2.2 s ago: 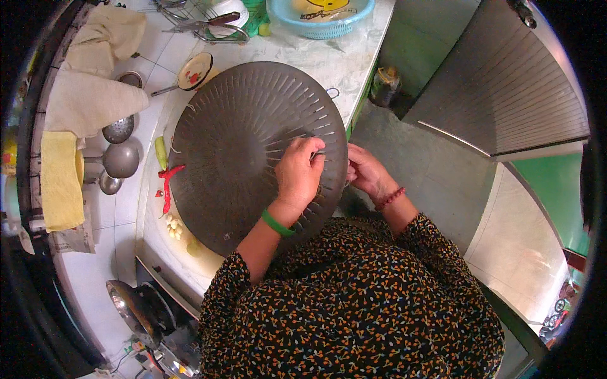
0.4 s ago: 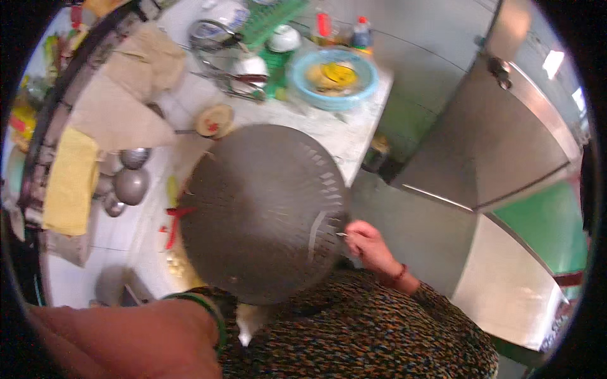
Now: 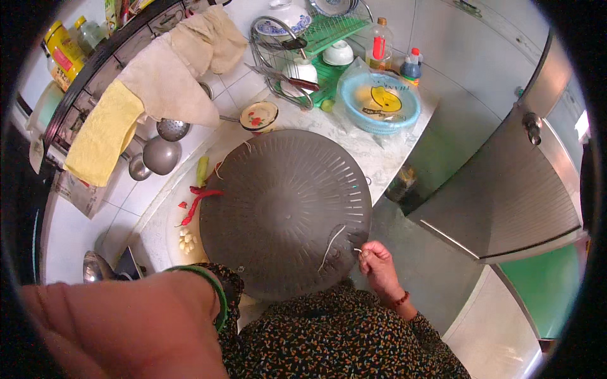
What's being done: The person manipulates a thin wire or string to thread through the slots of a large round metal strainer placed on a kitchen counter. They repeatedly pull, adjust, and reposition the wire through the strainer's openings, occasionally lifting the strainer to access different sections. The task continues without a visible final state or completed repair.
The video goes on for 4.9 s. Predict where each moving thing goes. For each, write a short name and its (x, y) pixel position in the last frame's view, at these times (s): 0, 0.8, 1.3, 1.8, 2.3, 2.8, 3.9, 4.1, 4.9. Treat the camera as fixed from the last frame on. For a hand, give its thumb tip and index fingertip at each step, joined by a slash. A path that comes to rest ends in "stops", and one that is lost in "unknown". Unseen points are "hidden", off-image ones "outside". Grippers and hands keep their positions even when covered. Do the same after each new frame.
thin white wire: (336, 237) (340, 230) (343, 231) (357, 234) (373, 238) (366, 250) (350, 234) stops
left hand: (143, 335)/(124, 323) (345, 232)/(347, 224) (344, 232)/(346, 224) (350, 230)/(355, 222) (367, 243)/(372, 232) (363, 247)/(358, 245) (348, 234)/(349, 228) (348, 234)/(349, 228) (347, 229)/(348, 225)
right hand: (363, 254)/(363, 253) (360, 231)/(356, 231) (354, 229)/(350, 226) (355, 228)/(351, 223) (375, 241)/(373, 241) (364, 250)/(366, 249) (354, 230)/(349, 225) stops

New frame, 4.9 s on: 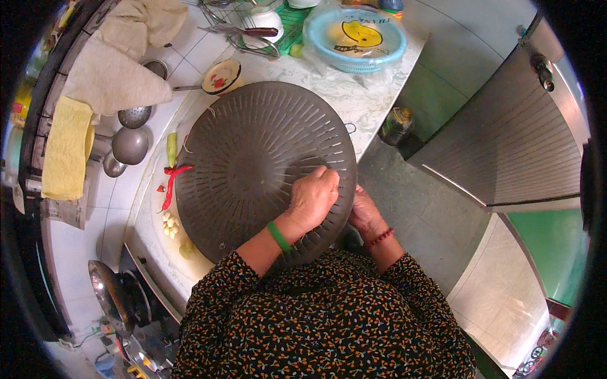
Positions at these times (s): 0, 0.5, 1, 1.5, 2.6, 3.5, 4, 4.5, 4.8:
large round slotted metal strainer: (266, 173) (265, 174) (270, 172) (288, 175) (271, 176) (271, 176) (277, 174) stops
thin white wire: (335, 188) (334, 187) (364, 210) (361, 199) (332, 188) (335, 186) (358, 209) (351, 203) (350, 206)
left hand: (333, 186)/(332, 182) (328, 187)/(329, 181) (363, 200)/(363, 189) (355, 183)/(356, 182) (330, 189)/(337, 177) (332, 187)/(339, 177) (356, 204)/(360, 196) (346, 200)/(345, 197) (345, 206)/(351, 195)
right hand: (339, 186)/(334, 179) (338, 185)/(333, 177) (374, 195)/(378, 189) (364, 193)/(364, 189) (340, 184)/(335, 182) (353, 186)/(350, 182) (361, 200)/(360, 198) (354, 204)/(355, 203) (355, 205)/(355, 204)

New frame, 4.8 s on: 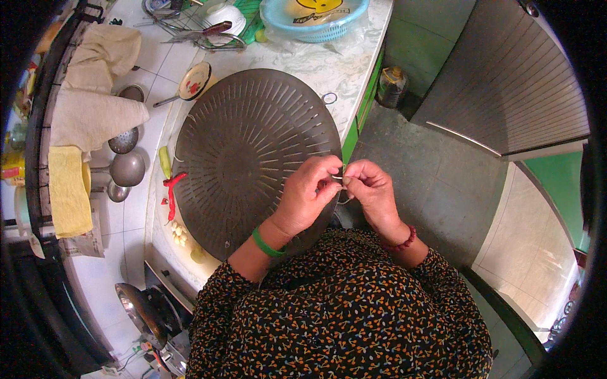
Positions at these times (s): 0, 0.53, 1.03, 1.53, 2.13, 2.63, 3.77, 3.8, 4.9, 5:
thin white wire: (340, 180) (340, 184) (335, 191) (336, 192) (338, 191) (340, 174) hidden hidden (311, 179) (306, 176)
left hand: (335, 181)/(338, 168) (331, 184)/(334, 179) (325, 187)/(329, 183) (330, 189)/(331, 186) (330, 188)/(326, 190) (316, 175)/(317, 170) (321, 166)/(325, 160) (321, 166)/(325, 161) (310, 175)/(310, 171) (300, 182)/(297, 177)
right hand: (346, 179)/(345, 178) (344, 182)/(341, 176) (338, 187)/(336, 185) (339, 190)/(337, 186) (337, 192)/(339, 187) (351, 172)/(351, 171) (329, 165)/(326, 157) (330, 165)/(326, 157) (327, 173)/(321, 165) (327, 171)/(324, 167)

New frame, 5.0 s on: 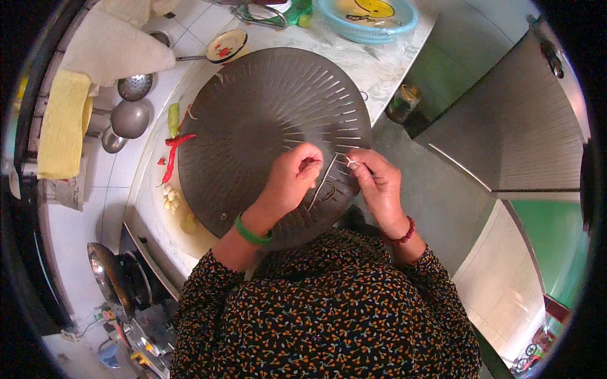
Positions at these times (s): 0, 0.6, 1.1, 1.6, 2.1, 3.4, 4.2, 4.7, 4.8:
large round slotted metal strainer: (274, 147) (266, 152) (259, 157) (256, 161) (250, 169) (258, 171) (241, 183) (247, 179) (247, 178)
thin white wire: (332, 165) (333, 170) (328, 184) (325, 188) (324, 206) (328, 202) (304, 216) (310, 215) (310, 215)
left hand: (323, 170)/(321, 164) (324, 198)/(322, 197) (318, 218)/(321, 214) (310, 221)/(310, 219) (311, 228)/(317, 214) (317, 240)/(316, 223) (294, 261)/(287, 245) (299, 249)/(300, 241) (298, 249)/(297, 243)
right hand: (354, 165)/(353, 160) (370, 148)/(364, 152) (362, 172)/(356, 177) (351, 190)/(348, 192) (323, 237)/(318, 232) (319, 230)/(317, 230) (315, 240)/(312, 236) stops

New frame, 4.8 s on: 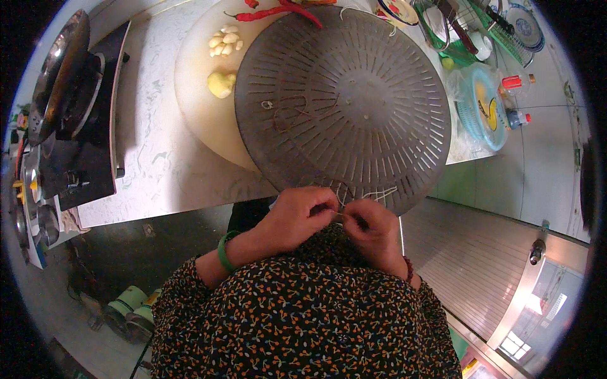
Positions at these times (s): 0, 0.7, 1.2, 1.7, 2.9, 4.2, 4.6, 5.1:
left hand: (330, 214)/(329, 206) (330, 207)/(331, 203) (305, 217)/(303, 220) (315, 222)/(321, 204) (329, 210)/(330, 186) (323, 213)/(330, 195) (326, 214)/(334, 193) (328, 210)/(335, 191)
right hand: (346, 218)/(349, 213) (341, 218)/(344, 204) (345, 214)/(347, 207) (341, 212)/(341, 202) (341, 213)/(343, 205) (349, 211)/(347, 203) (344, 215)/(343, 206) (349, 213)/(348, 203)

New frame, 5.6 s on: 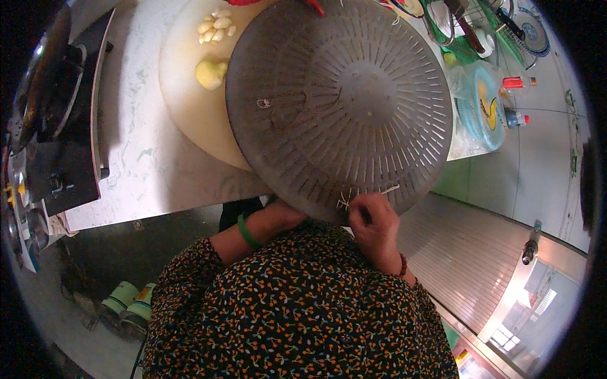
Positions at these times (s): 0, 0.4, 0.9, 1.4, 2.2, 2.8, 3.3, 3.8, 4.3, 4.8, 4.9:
large round slotted metal strainer: (340, 110) (343, 108) (356, 103) (355, 103) (355, 103) (360, 106) (356, 104) (356, 104) (357, 103) (365, 104) (366, 102)
left hand: (319, 199)/(329, 184) (274, 234)/(287, 216) (346, 205)/(348, 197) (322, 176)/(325, 171) (334, 197)/(335, 194) (332, 200)/(334, 196) (333, 195)/(340, 185) (332, 198)/(338, 190) (342, 209)/(347, 202) (336, 187)/(327, 192) (319, 186)/(315, 197)
right hand: (356, 208)/(355, 203) (363, 209)/(365, 205) (356, 209)/(361, 199) (366, 204)/(369, 200) (360, 207)/(364, 203) (371, 205)/(383, 189) (355, 209)/(359, 203) (351, 211)/(356, 206) (350, 214)/(355, 208) (360, 213)/(366, 209) (375, 219)/(382, 217)

